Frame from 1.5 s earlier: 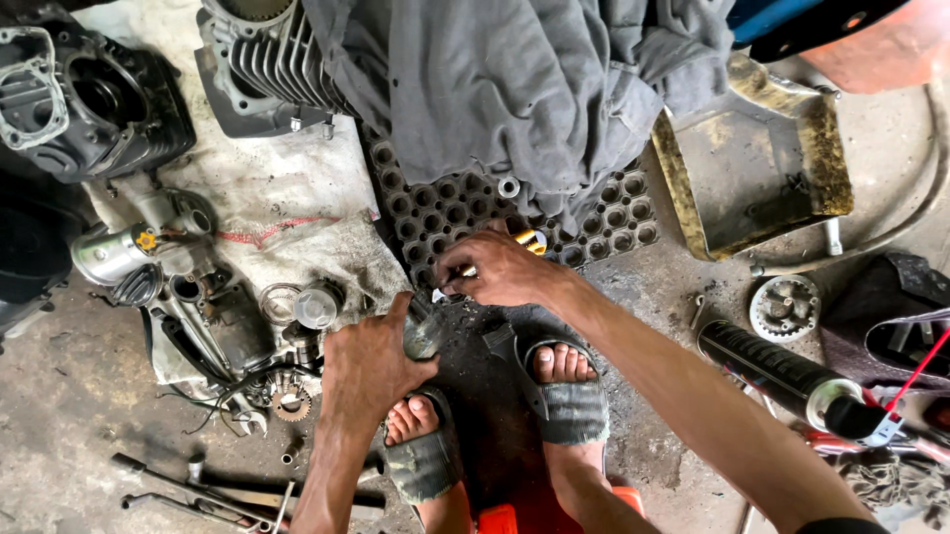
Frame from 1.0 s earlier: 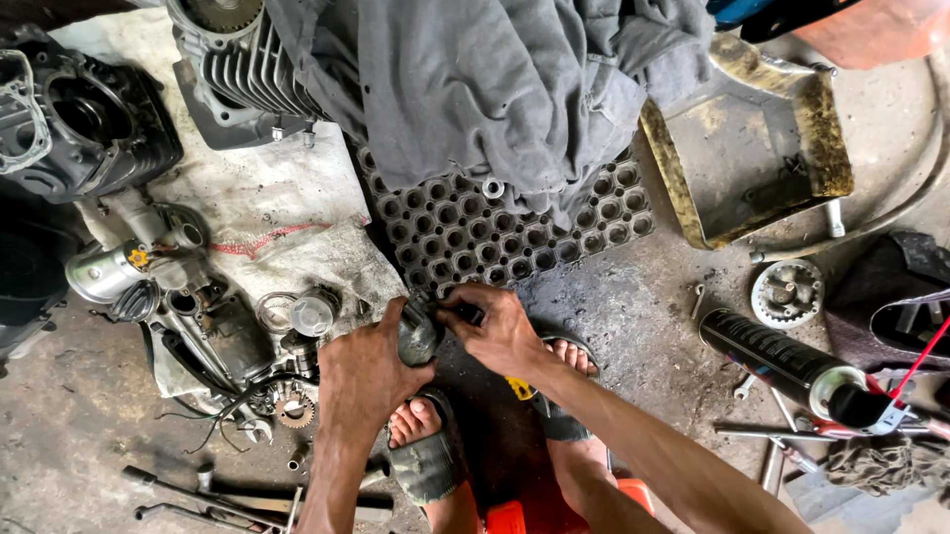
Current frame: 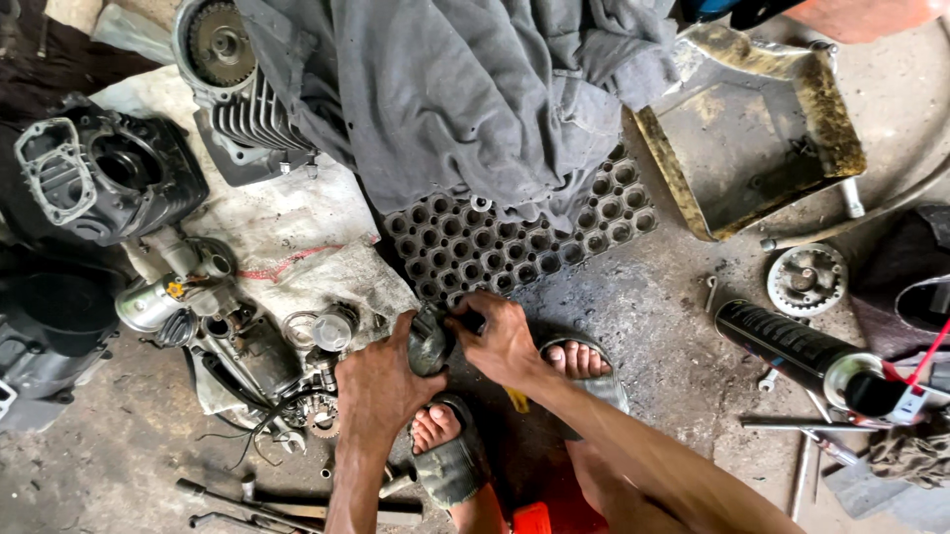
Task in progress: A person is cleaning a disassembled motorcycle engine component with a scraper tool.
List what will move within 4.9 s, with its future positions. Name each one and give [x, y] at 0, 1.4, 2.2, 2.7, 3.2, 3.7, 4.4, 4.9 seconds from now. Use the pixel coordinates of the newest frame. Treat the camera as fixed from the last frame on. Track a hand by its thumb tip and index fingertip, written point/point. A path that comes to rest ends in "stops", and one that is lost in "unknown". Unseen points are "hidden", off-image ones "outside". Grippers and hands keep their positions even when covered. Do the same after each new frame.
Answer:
grey metal engine side cover: [426, 343] [424, 343] [402, 358] [402, 360] [396, 361] [398, 358] [388, 342] [385, 343]
yellow utility knife: [514, 395] [515, 389] [513, 385] [506, 407] [495, 443] [485, 451] hidden hidden
left hand: [450, 375]/[412, 323] [451, 374]/[414, 324] [437, 387]/[351, 351] [434, 388]/[353, 350] [435, 390]/[349, 338] [424, 391]/[354, 334] [422, 349]/[363, 333] [421, 351]/[361, 334]
right hand: [448, 325]/[453, 322] [445, 325]/[447, 323] [457, 322]/[451, 324] [456, 333]/[456, 337] [426, 378]/[426, 376] [419, 381]/[422, 380] [394, 349]/[389, 348] [397, 338]/[395, 338]

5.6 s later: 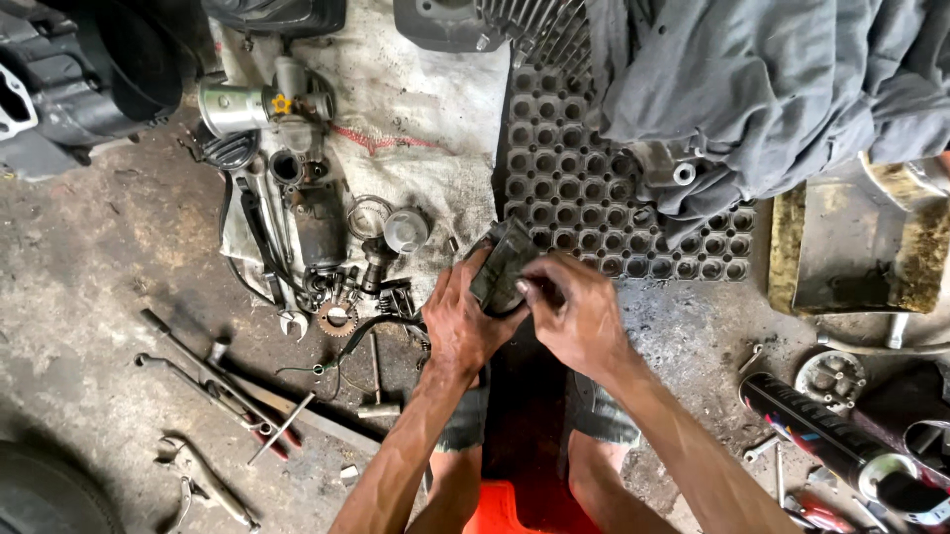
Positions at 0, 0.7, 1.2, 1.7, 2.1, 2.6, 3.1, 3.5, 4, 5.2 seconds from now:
grey metal engine side cover: [503, 267] [506, 268] [505, 267] [505, 268] [506, 266] [515, 269] [509, 269] [514, 270] [537, 222] [545, 260]
yellow utility knife: hidden hidden hidden [599, 356] [599, 361] hidden hidden hidden [592, 315] [580, 328]
left hand: [521, 285]/[489, 250] [524, 289]/[490, 248] [537, 283]/[490, 246] [537, 287]/[495, 249] [537, 290]/[495, 251] [541, 287]/[497, 254] [537, 286]/[496, 252] [536, 289]/[496, 254] [537, 287]/[478, 230] [549, 331]/[471, 230]
right hand: [529, 282]/[521, 279] [531, 279]/[528, 284] [542, 247]/[535, 248] [528, 267]/[523, 267] [527, 273]/[519, 273] [550, 255]/[545, 258] [532, 256]/[530, 261] [567, 211]/[563, 217] [610, 238]/[601, 229] [610, 262]/[591, 256]

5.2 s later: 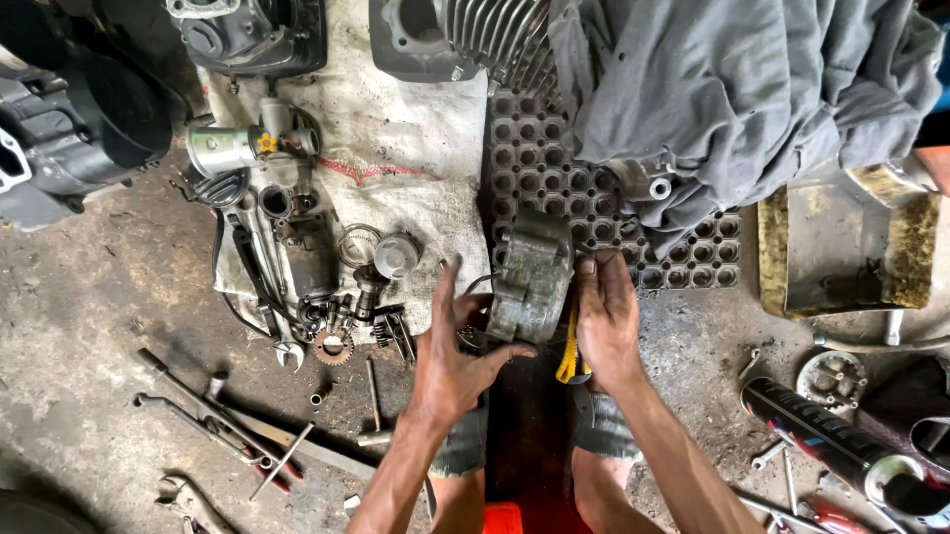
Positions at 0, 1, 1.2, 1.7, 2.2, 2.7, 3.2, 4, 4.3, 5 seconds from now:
grey metal engine side cover: [530, 279] [563, 269] [550, 229] [503, 208] [538, 207] [567, 237] [561, 240] [579, 249] [580, 248] [568, 250]
yellow utility knife: [572, 344] [633, 324] [638, 327] [576, 342] hidden hidden hidden hidden hidden hidden
dark valve spring: hidden hidden [494, 334] [494, 334] [453, 323] [425, 316] [403, 310] stops
left hand: [537, 351]/[453, 255] [581, 342]/[588, 222] [569, 269]/[559, 212] [486, 229]/[497, 194] [488, 300]/[485, 286] [438, 345]/[418, 319] [482, 343]/[465, 312] [404, 363]/[400, 339] [424, 380]/[417, 348] [427, 340]/[435, 306]
right hand: [596, 277]/[578, 272] [603, 233]/[597, 242] [645, 250]/[624, 258] [594, 259]/[574, 243] [602, 236]/[599, 214] [634, 240]/[635, 235] [629, 240]/[631, 234] [642, 260]/[656, 238] [642, 257]/[656, 239] [636, 253]/[644, 242]

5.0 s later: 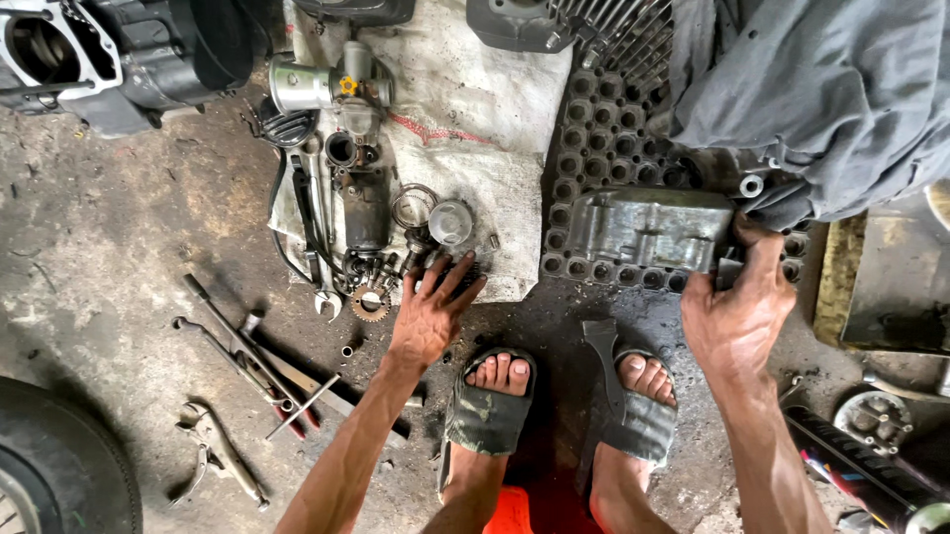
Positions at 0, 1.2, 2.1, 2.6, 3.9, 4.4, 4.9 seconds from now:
grey metal engine side cover: [650, 233] [627, 265] [640, 276] [591, 207] [604, 224] [602, 227] [602, 233]
yellow utility knife: hidden [678, 384] [680, 393] [691, 306] [661, 354] [671, 329] [723, 292]
left hand: [473, 309]/[487, 276] [602, 305]/[625, 227] [638, 331]/[694, 280] [610, 263]/[643, 243] [633, 245]/[640, 210] stops
right hand: [725, 246]/[739, 234] [686, 330]/[674, 317] [711, 293]/[692, 302] [661, 232]/[657, 205] [653, 326]/[649, 326] [651, 314]/[643, 292] [662, 295]/[634, 281]

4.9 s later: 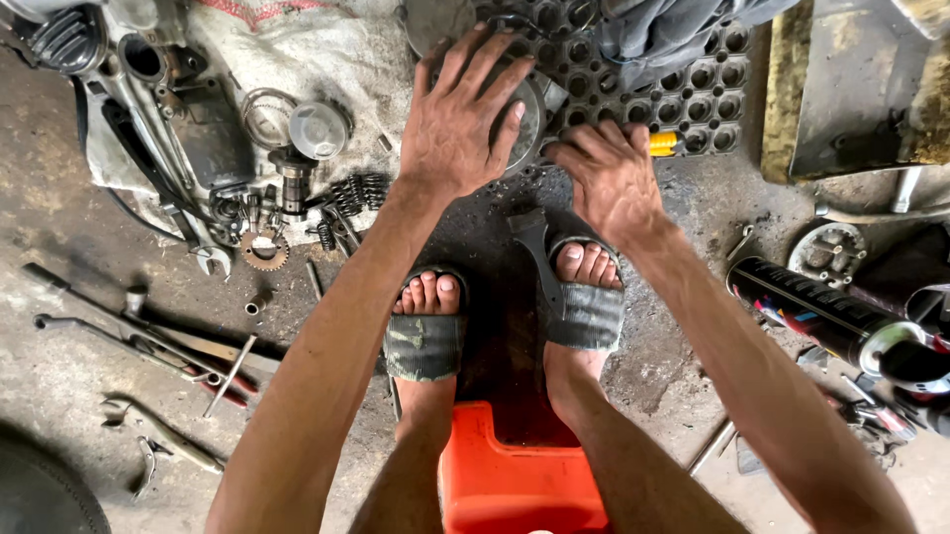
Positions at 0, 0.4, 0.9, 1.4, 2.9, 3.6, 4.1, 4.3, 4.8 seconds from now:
yellow utility knife: [650, 144] [649, 151] [652, 167] [658, 171] [645, 195] [612, 217] [610, 224] [611, 234] [608, 239]
right hand: [583, 165]/[549, 154] [565, 170]/[547, 160] [577, 175]/[551, 165] [576, 174]/[552, 159] [548, 176]/[540, 179] [529, 200]/[517, 185] [533, 200]/[517, 189] stops

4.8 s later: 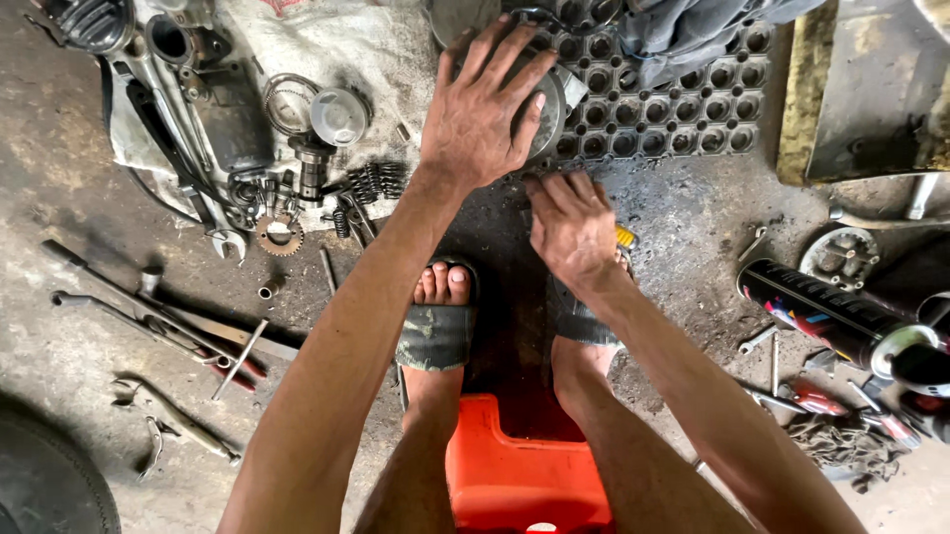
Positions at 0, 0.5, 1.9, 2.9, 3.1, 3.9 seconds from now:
grey metal engine side cover: [505, 83] [506, 84] [511, 79] [532, 71] [530, 73] [528, 79]
yellow utility knife: [620, 234] [619, 228] [691, 159] [719, 95] [706, 106] [696, 142]
left hand: [543, 102]/[549, 51] [545, 100]/[552, 52] [545, 93]/[552, 46] [554, 86]/[577, 42] [552, 86]/[576, 43] [546, 86]/[568, 44]
right hand: [542, 198]/[527, 185] [533, 200]/[520, 190] [599, 113]/[585, 119] [618, 96]/[605, 115] [611, 110]/[600, 118] [607, 114]/[589, 117]

